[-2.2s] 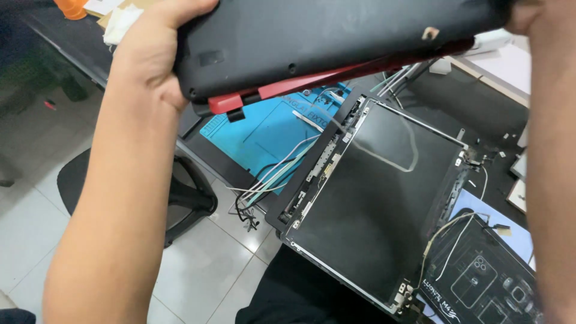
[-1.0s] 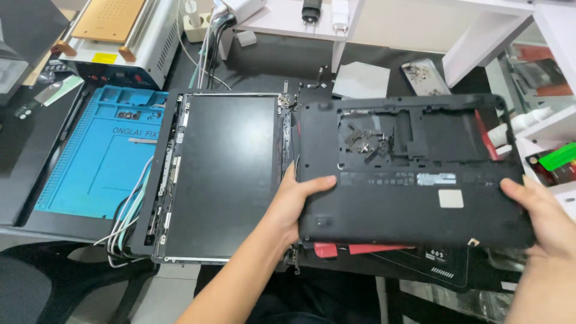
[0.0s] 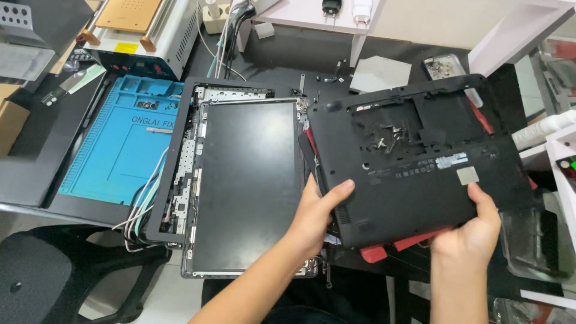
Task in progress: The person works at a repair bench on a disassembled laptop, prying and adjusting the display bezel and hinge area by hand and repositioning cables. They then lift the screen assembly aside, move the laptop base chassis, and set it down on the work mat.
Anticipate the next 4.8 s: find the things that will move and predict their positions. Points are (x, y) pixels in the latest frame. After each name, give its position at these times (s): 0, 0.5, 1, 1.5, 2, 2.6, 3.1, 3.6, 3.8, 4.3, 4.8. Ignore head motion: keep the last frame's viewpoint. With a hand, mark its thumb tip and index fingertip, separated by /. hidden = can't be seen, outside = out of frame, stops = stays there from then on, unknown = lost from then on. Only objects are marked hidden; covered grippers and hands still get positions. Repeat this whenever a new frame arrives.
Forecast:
black laptop bottom case: (416, 162) (440, 114) (434, 113) (417, 100) (407, 99) (408, 105) stops
red laptop palmrest chassis: (414, 241) (411, 177) (412, 159) (406, 144) (403, 143) (397, 146) stops
laptop screen assembly with bezel: (245, 186) (245, 186) (245, 186) (220, 179) (170, 176) (218, 179) (235, 178) (227, 181) (225, 183) (222, 185) (234, 180)
left hand: (348, 183)/(339, 161) (293, 203)/(282, 166) (133, 290)/(141, 287) (212, 282)/(219, 279) (194, 267)/(204, 264) (203, 271)/(199, 291) (163, 202)/(141, 192) (192, 178)/(171, 179) (192, 179)/(171, 178) (189, 177)/(175, 172) (188, 164)/(188, 160)
right hand: (475, 186)/(468, 171) (478, 150)/(473, 136) (464, 138)/(463, 131) (456, 126)/(446, 127) (447, 150)/(451, 151) (296, 171)/(315, 161) (283, 176)/(303, 157) (275, 170)/(294, 154) (275, 173)/(298, 151) (275, 177)/(297, 144) (293, 178)/(308, 145)

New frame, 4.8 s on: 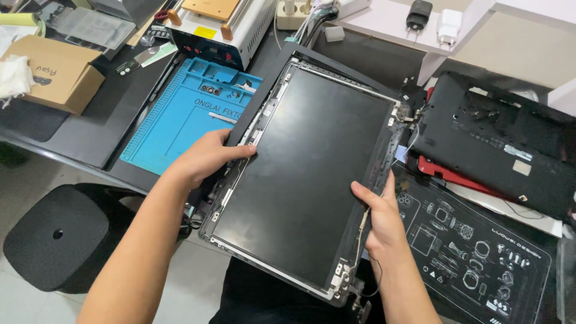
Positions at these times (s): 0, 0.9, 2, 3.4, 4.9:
laptop screen assembly with bezel: (306, 178) (210, 152) (173, 137) (136, 144) (165, 132)
left hand: (255, 150)/(251, 145) (143, 140)/(140, 125) (116, 125)/(108, 115) (138, 115)/(127, 105) (454, 121)/(428, 130)
right hand: (354, 187)/(373, 158) (238, 166)/(266, 140) (191, 135)/(217, 127) (507, 248)/(519, 234) (567, 153)/(551, 170)

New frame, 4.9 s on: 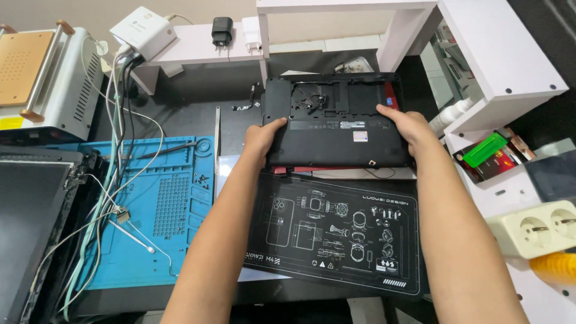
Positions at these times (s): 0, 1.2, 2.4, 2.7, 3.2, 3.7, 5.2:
black laptop bottom case: (336, 121) (328, 152) (182, 218) (173, 225) (168, 223) (176, 216) (191, 187)
red laptop palmrest chassis: (324, 168) (304, 229) (208, 240) (202, 242) (199, 243) (200, 249) (163, 290)
left hand: (284, 120)/(277, 133) (241, 182)/(245, 179) (146, 294)/(141, 291) (147, 295)/(143, 286) (147, 301)/(132, 294) (135, 307)/(141, 290) (149, 288)/(115, 276)
right hand: (381, 108)/(385, 123) (363, 134)/(368, 137) (124, 168)/(147, 152) (109, 172)/(141, 153) (136, 144)/(146, 123) (187, 217)/(208, 205) (208, 204)/(210, 192)

